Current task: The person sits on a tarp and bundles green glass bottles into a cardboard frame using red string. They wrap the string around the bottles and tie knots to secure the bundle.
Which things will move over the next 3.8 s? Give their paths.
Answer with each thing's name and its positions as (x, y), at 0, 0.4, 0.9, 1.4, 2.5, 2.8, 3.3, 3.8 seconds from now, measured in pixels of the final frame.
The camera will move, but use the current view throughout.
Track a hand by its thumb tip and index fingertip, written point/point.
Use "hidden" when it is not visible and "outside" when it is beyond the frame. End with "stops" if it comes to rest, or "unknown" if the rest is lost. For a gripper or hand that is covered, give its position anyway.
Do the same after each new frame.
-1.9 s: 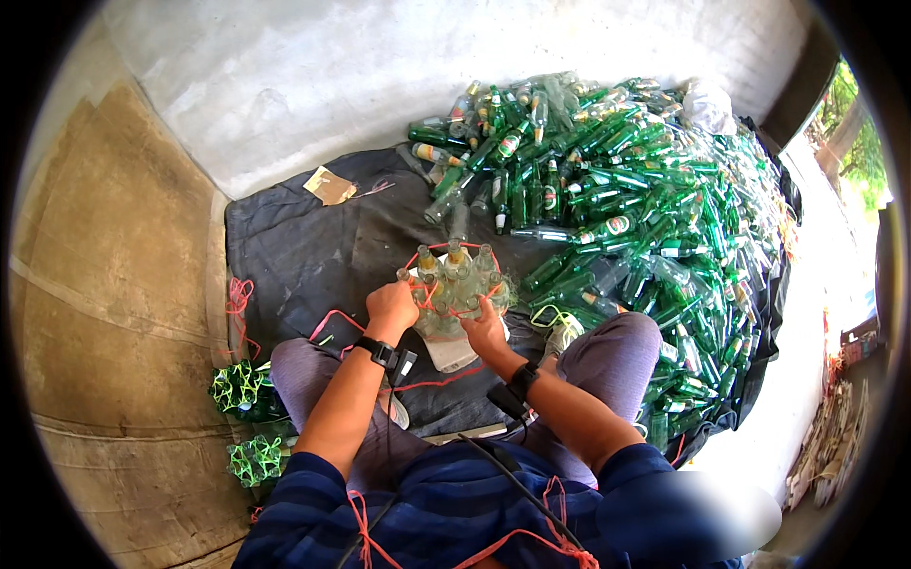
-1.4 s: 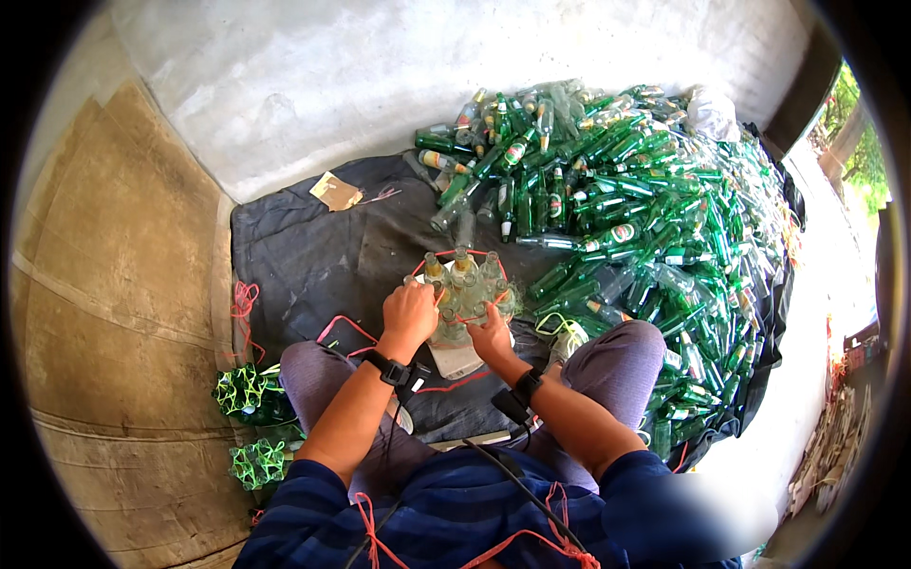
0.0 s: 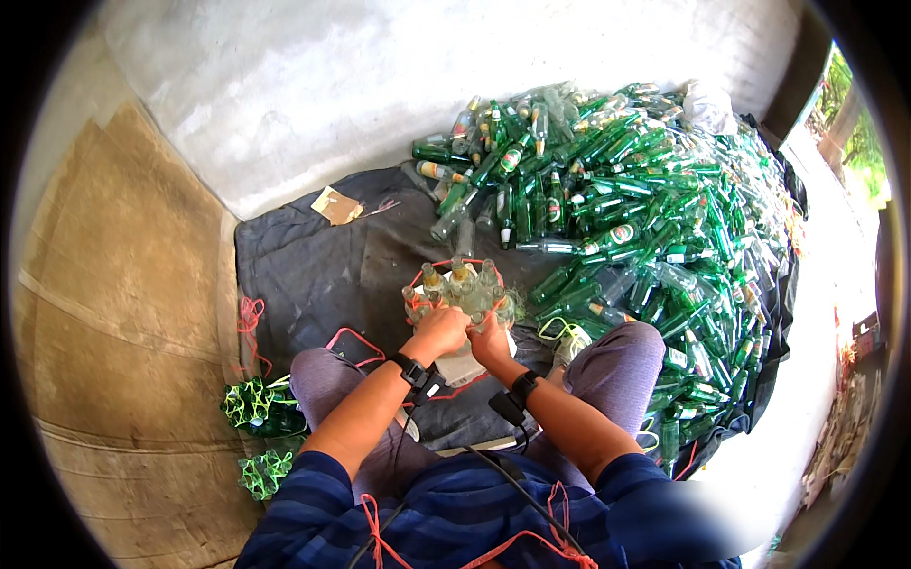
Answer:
red string: (471, 326) (470, 325) (464, 321) (450, 314) (453, 314) (470, 323) (469, 319) (472, 312)
left hand: (461, 329)/(463, 329) (455, 325)/(456, 327) (450, 304)/(452, 305) (430, 296)/(428, 294) (442, 285)/(437, 282) (461, 323)/(454, 320) (459, 322)/(456, 314) (468, 318)/(458, 321)
right hand: (466, 328)/(483, 312) (473, 330)/(488, 315) (473, 335)/(472, 342) (466, 333)/(464, 339) (477, 338)/(468, 340) (484, 340)/(473, 333) (484, 317)/(483, 320) (486, 299)/(490, 302)

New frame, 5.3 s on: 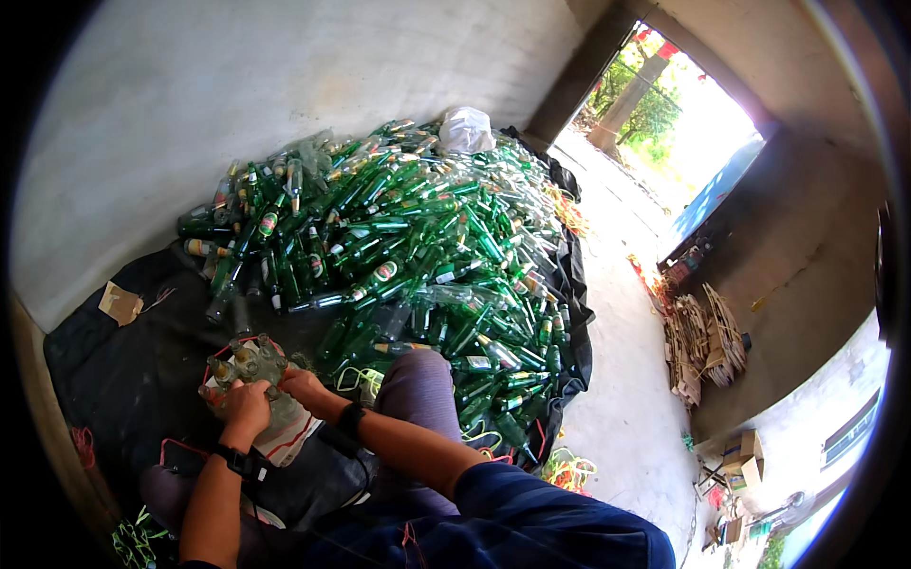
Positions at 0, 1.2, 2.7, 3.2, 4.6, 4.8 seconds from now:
red string: (270, 387) (249, 393) (282, 399) (287, 390) (280, 393) (280, 395)
left hand: (263, 397)/(267, 394) (241, 405)/(205, 390) (279, 408)/(279, 407) (280, 401)/(282, 398) (264, 403)/(269, 396) (263, 404)/(267, 396)
right hand: (281, 385)/(277, 386) (288, 379)/(281, 349) (281, 406)/(289, 378) (279, 399)/(290, 379) (281, 407)/(282, 409) (280, 409)/(282, 413)

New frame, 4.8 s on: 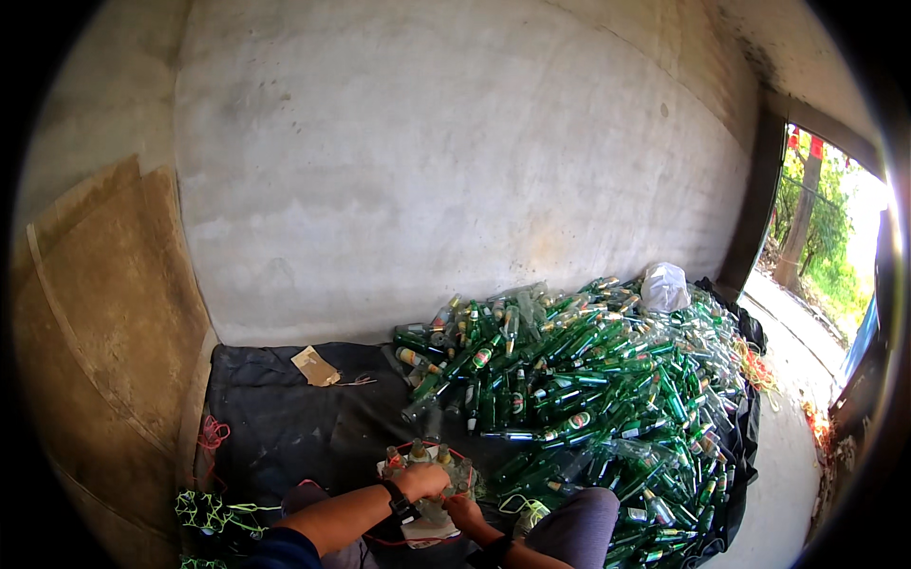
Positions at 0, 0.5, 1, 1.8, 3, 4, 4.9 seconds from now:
left hand: (432, 493)/(438, 489) (421, 480)/(421, 478) (433, 463)/(434, 462) (435, 463)/(438, 465) (435, 483)/(441, 483) (443, 498)/(434, 490) (446, 495)/(443, 495)
right hand: (443, 502)/(441, 507) (441, 502)/(439, 508) (446, 498)/(445, 503) (445, 496)/(445, 504) (457, 504)/(456, 509) (456, 500)/(457, 510) (463, 493)/(464, 500)

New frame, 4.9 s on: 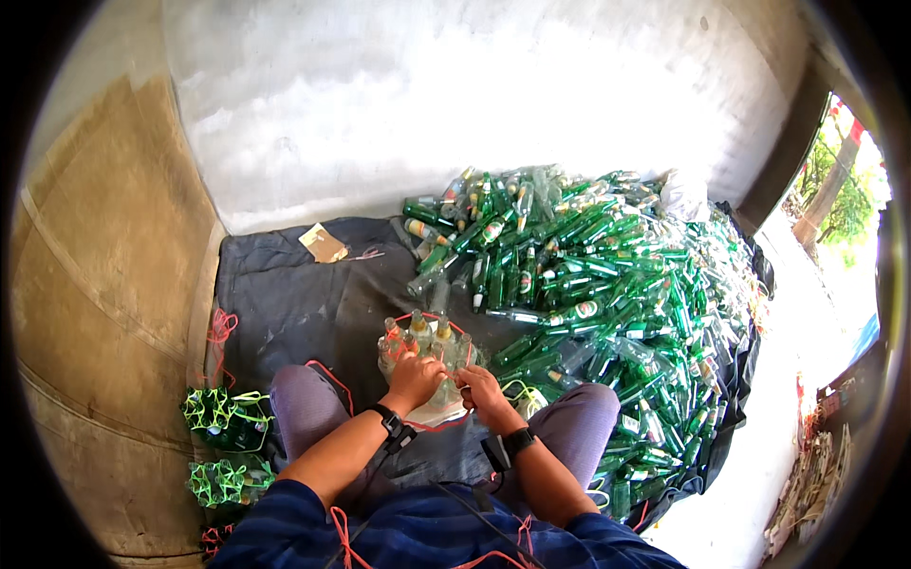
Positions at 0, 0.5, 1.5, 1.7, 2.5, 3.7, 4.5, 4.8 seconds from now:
red string: (454, 374) (462, 377) (460, 384) (449, 368) (438, 367) (435, 384) (441, 384) (443, 384)
left hand: (443, 373)/(441, 374) (448, 370)/(441, 373) (450, 368)/(445, 366) (432, 356)/(429, 348) (433, 379)/(407, 349) (433, 385)/(430, 381) (437, 383)/(436, 384) (437, 379)/(436, 382)
right hand: (461, 372)/(461, 380) (478, 338)/(476, 347) (473, 363)/(468, 362) (474, 361)/(469, 361) (471, 365)/(463, 365) (443, 387)/(443, 390) (444, 395)/(446, 398) (443, 397)/(445, 399)

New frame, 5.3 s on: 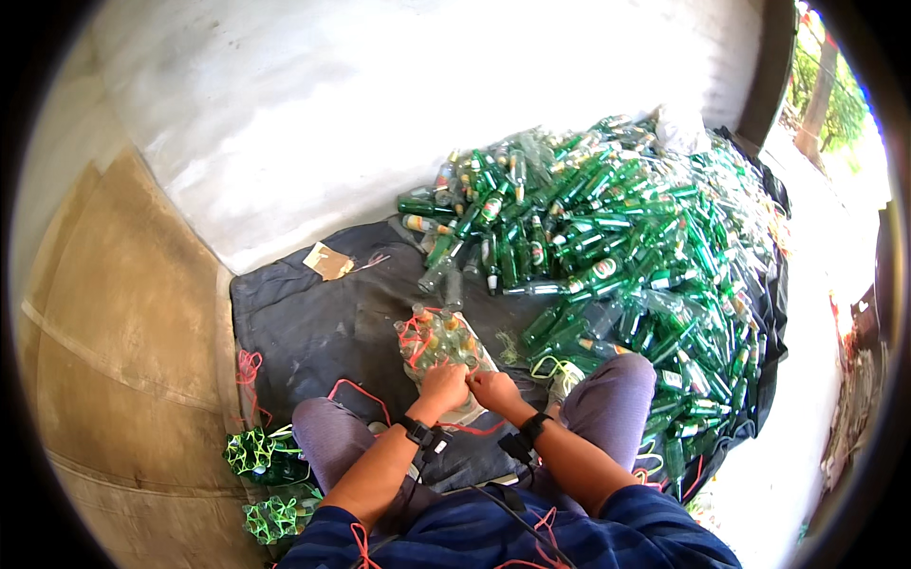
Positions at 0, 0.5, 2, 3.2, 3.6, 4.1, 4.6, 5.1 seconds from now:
red string: (467, 376) (466, 376) (455, 373) (448, 367) (450, 366) stops
left hand: (463, 381)/(463, 380) (455, 382)/(450, 381) (434, 368)/(431, 364) (438, 344)/(438, 344) (442, 346)/(445, 346) (432, 349)/(439, 347) (459, 389)/(450, 344) (459, 382)/(440, 345)
right hand: (466, 380)/(476, 387) (469, 377)/(475, 378) (474, 384)/(474, 382) (459, 383)/(455, 383) (460, 384)/(456, 380) (469, 386)/(463, 386) (466, 382)/(463, 383) (471, 386)/(473, 387)

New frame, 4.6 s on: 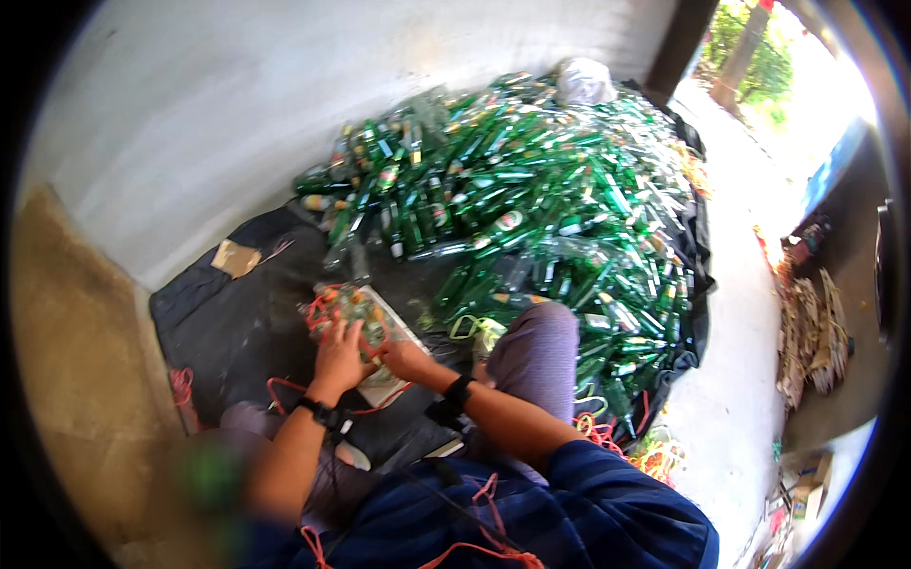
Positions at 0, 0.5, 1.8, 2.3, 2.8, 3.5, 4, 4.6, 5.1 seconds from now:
left hand: (376, 365)/(357, 320) (375, 358)/(348, 323) (374, 361)/(352, 333) (374, 359)/(351, 328) (374, 359)/(351, 324) (345, 340)/(347, 342) (329, 328)/(334, 322) (378, 357)/(376, 350) (374, 357)/(373, 359)
right hand: (383, 355)/(381, 357) (388, 359)/(391, 359) (387, 335)/(390, 333) (380, 322)/(389, 318) (390, 324)/(394, 325) (390, 322)/(387, 323) (373, 353)/(374, 357) (380, 355)/(378, 358) (381, 353)/(385, 352)

